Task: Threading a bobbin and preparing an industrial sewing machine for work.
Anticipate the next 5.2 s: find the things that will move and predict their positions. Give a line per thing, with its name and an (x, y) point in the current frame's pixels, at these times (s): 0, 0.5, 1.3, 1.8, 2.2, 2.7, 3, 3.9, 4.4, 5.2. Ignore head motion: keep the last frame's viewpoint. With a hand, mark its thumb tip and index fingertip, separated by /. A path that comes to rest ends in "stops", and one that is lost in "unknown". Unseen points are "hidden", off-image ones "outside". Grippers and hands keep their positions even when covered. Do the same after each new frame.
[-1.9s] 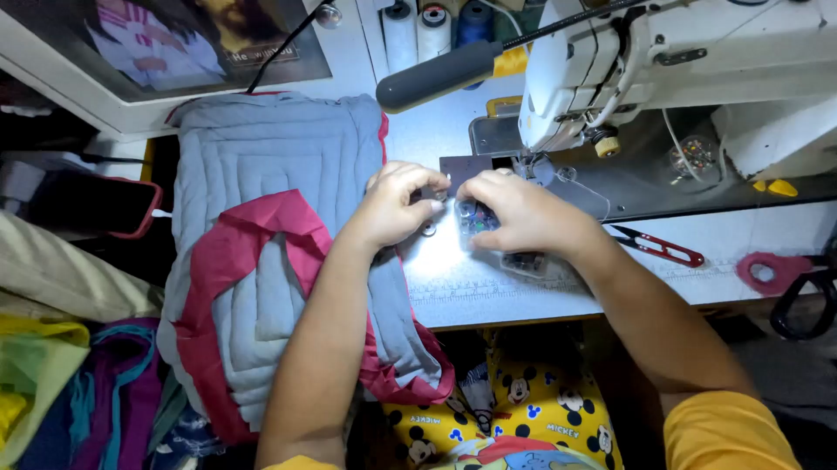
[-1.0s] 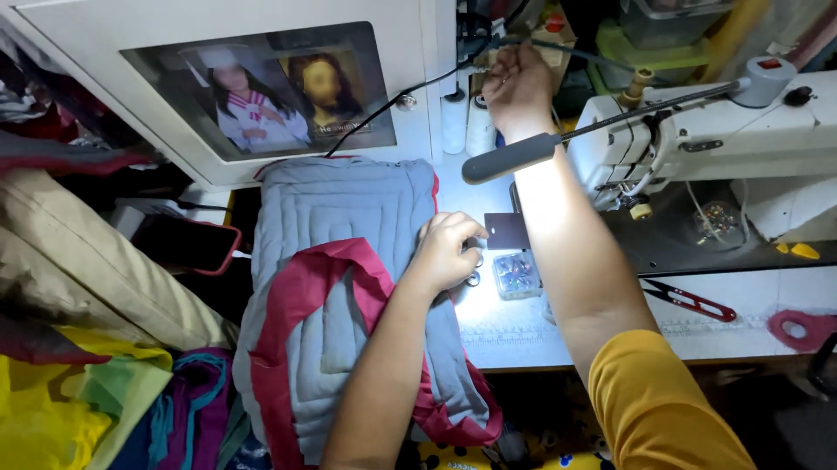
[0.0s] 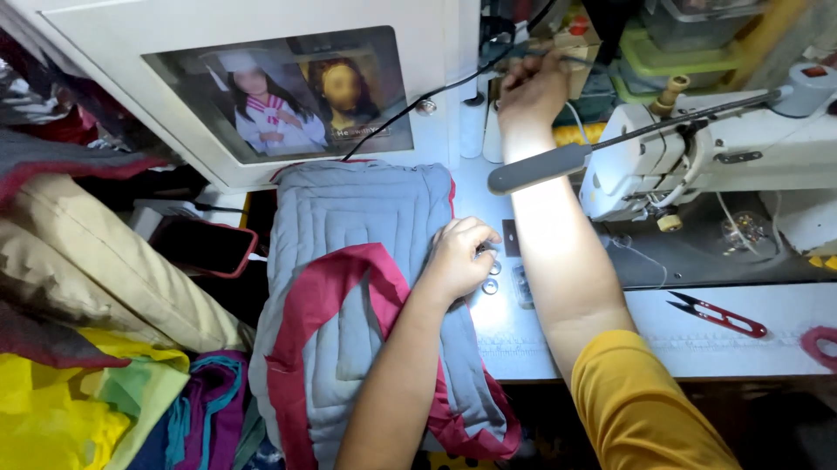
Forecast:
clear plastic bobbin box: (524, 287) (524, 287) (541, 276) (541, 266) (538, 268) (536, 275) (542, 278) (524, 271) hidden hidden
clear plastic bobbin box: (598, 319) (598, 319) (598, 319) (598, 319) (598, 319) (598, 319) (598, 319) (578, 314) (527, 271) (530, 268)
blue screwdriver: (549, 55) (519, 131) (559, 158) stops
left hand: (490, 255)/(498, 243) (460, 226)/(474, 217) (525, 307)/(529, 253) (525, 298)/(529, 245) (525, 299)/(528, 249) (522, 308)/(528, 251) (525, 315)/(527, 228) (517, 297)/(514, 257) (523, 303)/(518, 246) (510, 299)/(512, 249)
right hand: (566, 53)/(555, 62) (526, 162)/(529, 145) (557, 320)/(554, 273) (535, 297)/(527, 247) (532, 291)/(526, 252) (541, 277)/(531, 253) (542, 244)/(532, 231) (569, 349)/(558, 276) (525, 298)/(523, 252) (560, 216)/(539, 212)

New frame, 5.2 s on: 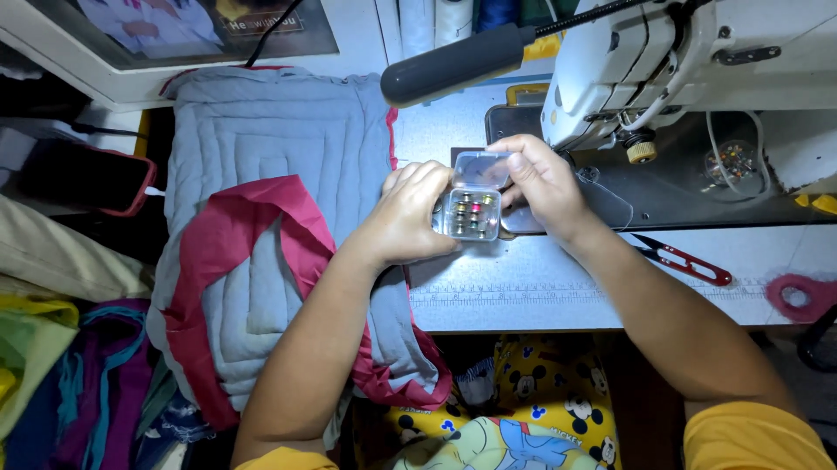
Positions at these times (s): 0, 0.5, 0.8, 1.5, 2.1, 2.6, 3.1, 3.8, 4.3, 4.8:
clear plastic bobbin box: (472, 213) (470, 214) (464, 216) (456, 203) (458, 209) stops
white thread spool: (454, 21) (454, 21) (454, 21) (454, 21) outside (469, 131) (584, 272) (615, 355) (604, 408) (607, 404)
left hand: (452, 246)/(457, 189) (453, 249)/(459, 185) (453, 261)/(458, 189) (328, 122)/(321, 106) (381, 129)/(373, 107) (397, 131)/(393, 113) (552, 264)/(556, 223) (442, 308)/(447, 312) (522, 356)/(524, 362) (517, 391)/(528, 365)
right hand: (510, 151)/(489, 146) (503, 171)/(492, 162) (489, 205)/(474, 198) (463, 200)/(463, 167) (457, 31)/outside (488, 160)/(522, 133) (585, 286)/(619, 285) (649, 372)/(651, 386) (651, 427)/(645, 436) (651, 427)/(650, 427)

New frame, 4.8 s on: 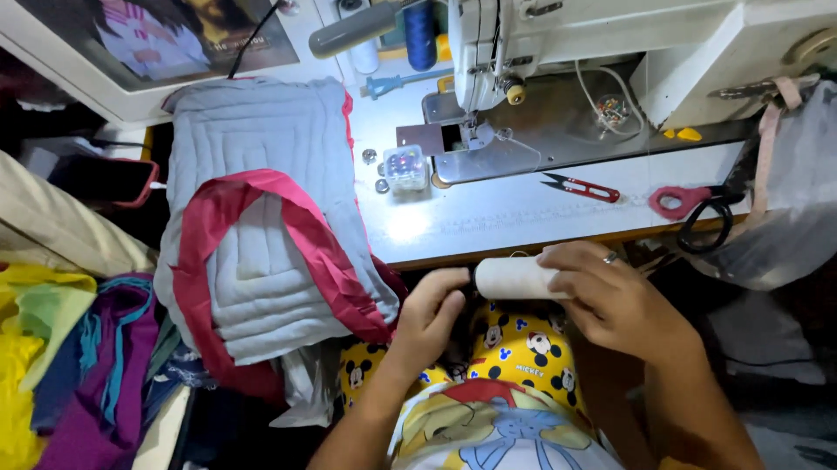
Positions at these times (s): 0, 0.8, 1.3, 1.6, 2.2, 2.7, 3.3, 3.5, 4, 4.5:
white thread spool: (521, 278) (517, 329) (576, 324) (626, 277) (701, 270) (701, 260) (664, 242) (579, 258) (456, 358) hidden
left hand: (462, 297)/(471, 279) (473, 301)/(473, 319) (385, 287)/(392, 311) (338, 296)/(348, 316) (411, 338)/(412, 317) (333, 375)/(339, 369) (289, 388)/(307, 377) (269, 403)/(284, 396) (234, 414)/(246, 407) (309, 440)/(321, 421)
right hand: (560, 295)/(555, 291) (563, 344)/(560, 328) (620, 341)/(605, 294) (666, 309)/(677, 252) (743, 296)/(758, 236) (710, 271)/(716, 234) (672, 258)/(679, 223) (591, 281)/(580, 252) (481, 352)/(454, 341) (468, 388)/(441, 372)

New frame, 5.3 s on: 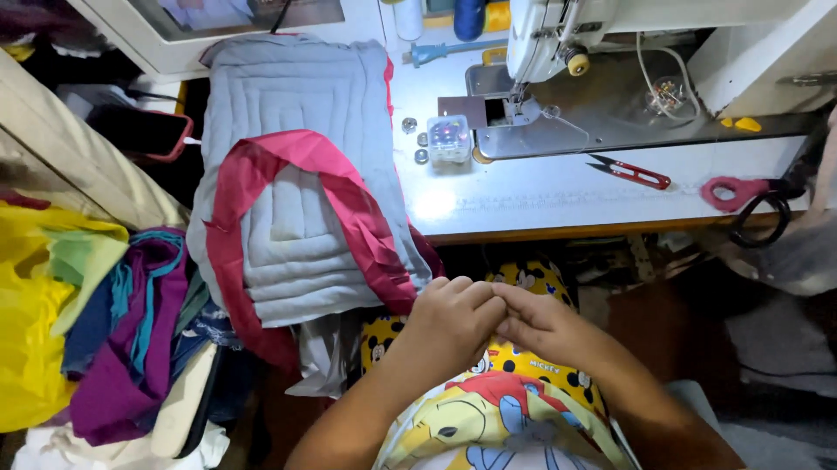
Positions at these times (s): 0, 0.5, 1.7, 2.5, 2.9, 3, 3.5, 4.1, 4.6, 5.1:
clear plastic bobbin box: (450, 155) (450, 155) (414, 108) (404, 112) stops
clear plastic bobbin box: (449, 134) (449, 134) (412, 89) (400, 94) stops
left hand: (492, 316)/(492, 315) (443, 208)/(442, 195) (402, 107)/(412, 52) (452, 248)/(455, 248) (523, 285)/(518, 282) (534, 293)/(528, 287) (520, 314)/(514, 309) outside unknown
right hand: (494, 321)/(474, 285) (534, 275)/(521, 275) (508, 287)/(499, 295) (596, 241)/(586, 245) (541, 280)/(527, 245) (524, 280)/(505, 258) (524, 311)/(516, 308) (526, 286)/(528, 292) (519, 285)/(517, 284) (521, 284)/(517, 284)

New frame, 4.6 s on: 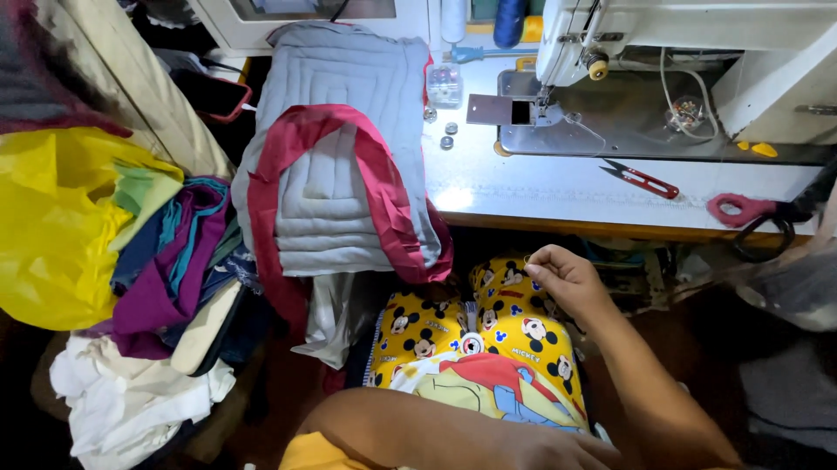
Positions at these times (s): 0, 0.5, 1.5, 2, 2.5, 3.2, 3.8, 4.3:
small metal bobbin: (451, 128) (451, 128) (452, 146) (478, 290) (483, 297) (483, 308) (475, 314) (480, 318)
right hand: (529, 266)/(527, 266) (530, 268)/(527, 268) (524, 269)/(522, 264) (493, 298)/(495, 303) (493, 289)/(490, 297) (492, 299)/(488, 307) (481, 307)/(476, 307) (483, 308)/(481, 315)

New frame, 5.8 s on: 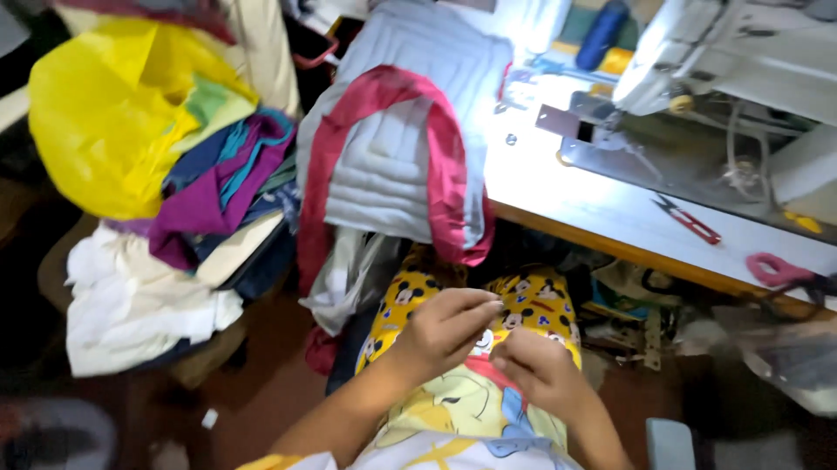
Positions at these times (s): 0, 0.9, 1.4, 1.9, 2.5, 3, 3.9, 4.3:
small metal bobbin: (500, 308) (501, 322) (514, 348) (530, 357) (500, 310) (479, 306) (533, 355) (536, 371)
left hand: (490, 327)/(501, 313) (494, 341)/(503, 329) (504, 352)/(512, 346) (520, 376)/(527, 359) (497, 330)/(503, 316) (475, 320)/(479, 301) (522, 367)/(532, 357) (517, 377)/(532, 372)
right hand: (503, 356)/(496, 354) (504, 367)/(500, 366) (532, 343)/(526, 348) (529, 341)/(531, 348) (495, 370)/(496, 373) (505, 381)/(498, 380) (532, 357)/(531, 358) (536, 360)/(532, 357)

